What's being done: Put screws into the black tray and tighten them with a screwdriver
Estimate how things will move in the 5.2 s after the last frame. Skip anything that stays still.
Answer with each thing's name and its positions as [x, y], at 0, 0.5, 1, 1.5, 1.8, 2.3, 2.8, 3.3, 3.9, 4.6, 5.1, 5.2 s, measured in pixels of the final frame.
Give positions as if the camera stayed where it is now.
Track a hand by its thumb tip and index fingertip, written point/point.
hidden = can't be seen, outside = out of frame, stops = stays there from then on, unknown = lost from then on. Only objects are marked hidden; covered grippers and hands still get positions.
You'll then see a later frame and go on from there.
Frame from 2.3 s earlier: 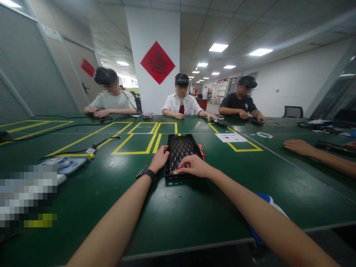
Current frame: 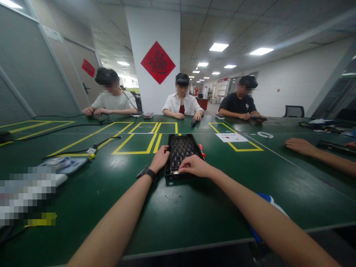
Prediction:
left hand: [168, 152]/[169, 146] [168, 152]/[169, 146] [168, 152]/[169, 146] [168, 152]/[169, 146] [168, 152]/[169, 146] [168, 152]/[170, 147] [169, 152]/[173, 155] [168, 152]/[169, 145] [169, 152]/[173, 153] stops

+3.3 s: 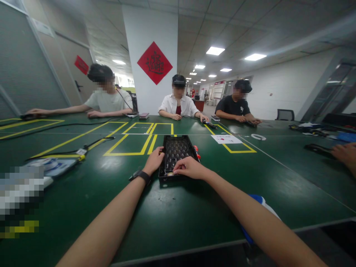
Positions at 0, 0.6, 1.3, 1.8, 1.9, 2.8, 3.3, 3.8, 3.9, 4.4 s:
left hand: [162, 153]/[163, 146] [163, 153]/[168, 154] stops

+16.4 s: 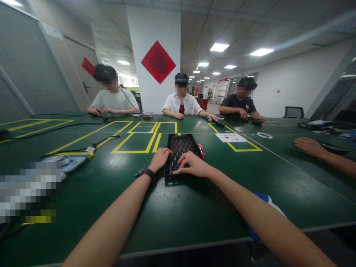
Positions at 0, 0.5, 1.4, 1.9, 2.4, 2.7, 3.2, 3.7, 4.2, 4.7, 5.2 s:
right hand: [179, 173]/[181, 172] [179, 173]/[180, 172] [179, 172]/[180, 171] [179, 172]/[180, 171] [179, 172]/[180, 172] [179, 172]/[180, 171] [180, 172]/[180, 171] [180, 154]/[182, 154] [178, 157]/[179, 156] [178, 160]/[177, 160] [175, 161]/[175, 160]

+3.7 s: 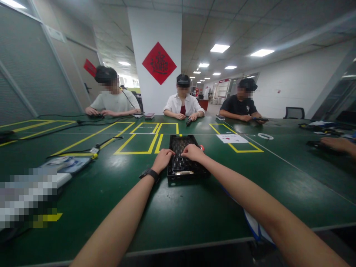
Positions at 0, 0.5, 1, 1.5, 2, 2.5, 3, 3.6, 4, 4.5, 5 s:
red and black screwdriver: [202, 150] [202, 150] [202, 150] [202, 150] [202, 150] [202, 150] [202, 150] [205, 152] [198, 140] [202, 146] [200, 143]
left hand: [170, 153]/[175, 156] [170, 152]/[175, 155] [170, 153]/[175, 155] [170, 153]/[175, 155] [170, 152]/[175, 155] [170, 152]/[175, 155] [170, 156]/[173, 152] [169, 156]/[174, 154] [173, 152]/[176, 152] [185, 159]/[185, 162] [185, 160]/[187, 160]
right hand: [182, 155]/[184, 156] [181, 158]/[181, 158] [181, 162]/[180, 161] [178, 162]/[177, 161] [177, 171]/[175, 172] [176, 171]/[174, 171] [201, 151]/[206, 156] [204, 153]/[208, 157] [197, 137]/[193, 142] [195, 144]/[190, 144] [195, 145]/[191, 144]

